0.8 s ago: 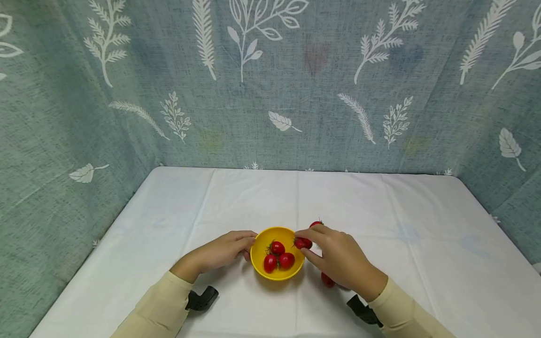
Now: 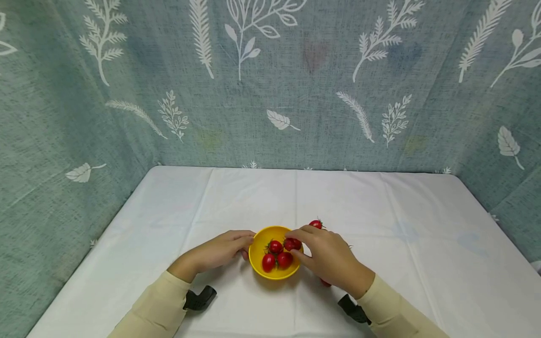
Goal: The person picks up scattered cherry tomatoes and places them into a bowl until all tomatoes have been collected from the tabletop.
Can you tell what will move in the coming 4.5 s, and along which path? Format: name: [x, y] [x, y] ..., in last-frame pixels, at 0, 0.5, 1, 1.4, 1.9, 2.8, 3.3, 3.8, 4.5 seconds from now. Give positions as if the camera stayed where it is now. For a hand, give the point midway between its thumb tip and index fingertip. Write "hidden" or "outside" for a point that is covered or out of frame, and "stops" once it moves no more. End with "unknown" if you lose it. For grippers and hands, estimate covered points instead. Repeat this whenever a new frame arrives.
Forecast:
right hand: [279, 245] [274, 248] [272, 250] [272, 252] [272, 252] [289, 231] [300, 229] [309, 235] [314, 240]

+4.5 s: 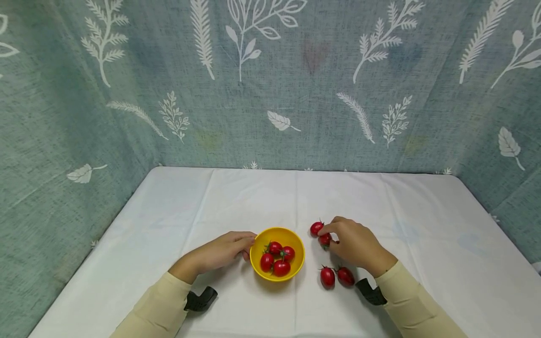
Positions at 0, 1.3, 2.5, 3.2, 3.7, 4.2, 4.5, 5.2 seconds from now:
red cherry tomato: [325, 239] [325, 242] [323, 237] [316, 233] [308, 235] [298, 243] [294, 247] [290, 252]
right hand: [315, 240] [312, 245] [309, 241] [303, 236] [296, 238] [286, 245] [282, 249] [277, 256]

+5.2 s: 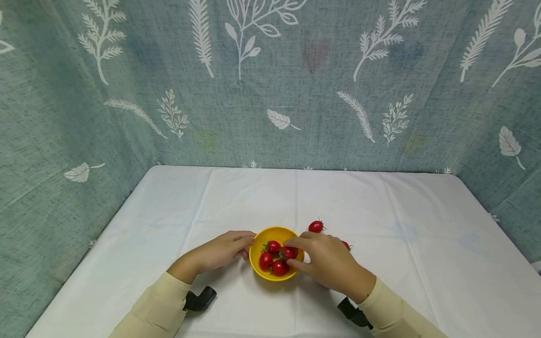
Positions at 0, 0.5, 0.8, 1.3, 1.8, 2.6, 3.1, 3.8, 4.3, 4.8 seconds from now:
right hand: [277, 256] [273, 257] [272, 256] [275, 255] [278, 250] [301, 231] [305, 229] [304, 232] stops

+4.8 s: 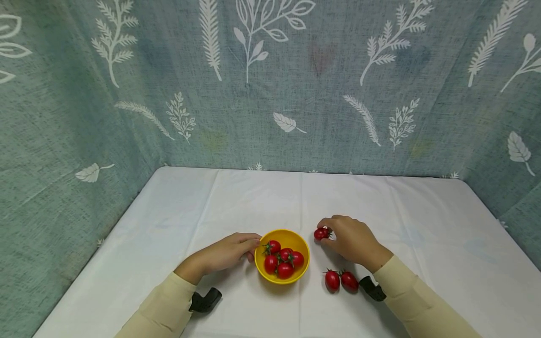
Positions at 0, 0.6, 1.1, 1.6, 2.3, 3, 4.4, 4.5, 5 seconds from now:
red cherry tomato: [321, 233] [319, 234] [317, 236] [306, 243] [292, 249] [286, 254] [280, 259] stops
right hand: [309, 236] [307, 237] [304, 240] [295, 245] [282, 251] [276, 256] [276, 255] [277, 255] [287, 252]

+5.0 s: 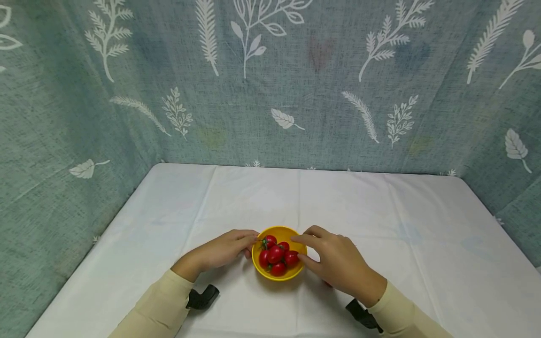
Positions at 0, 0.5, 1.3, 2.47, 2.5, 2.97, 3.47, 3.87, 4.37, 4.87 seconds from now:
red cherry tomato: hidden hidden [343, 247] [343, 247] [343, 247] [342, 244] [334, 240] [326, 239] [316, 247] [306, 252]
right hand: [285, 249] [298, 244] [321, 243] [329, 249] [329, 250] [328, 247] [321, 245] [314, 244] [304, 250] [296, 254]

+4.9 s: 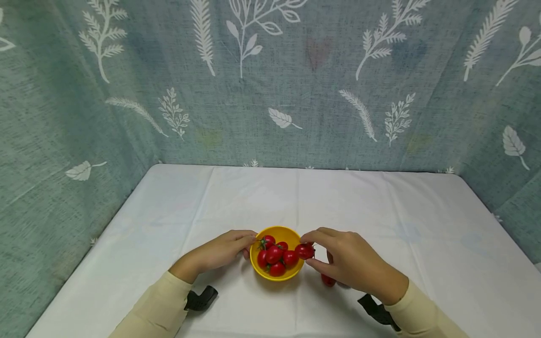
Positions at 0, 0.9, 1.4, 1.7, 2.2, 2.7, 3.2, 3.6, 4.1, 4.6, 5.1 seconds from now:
red cherry tomato: [304, 252] [287, 257] [285, 259] [285, 261] [284, 264] [285, 265] [286, 270] stops
right hand: [294, 254] [277, 258] [277, 261] [276, 262] [276, 265] [276, 265] [284, 260] [298, 255] [307, 267] [315, 272] [314, 274]

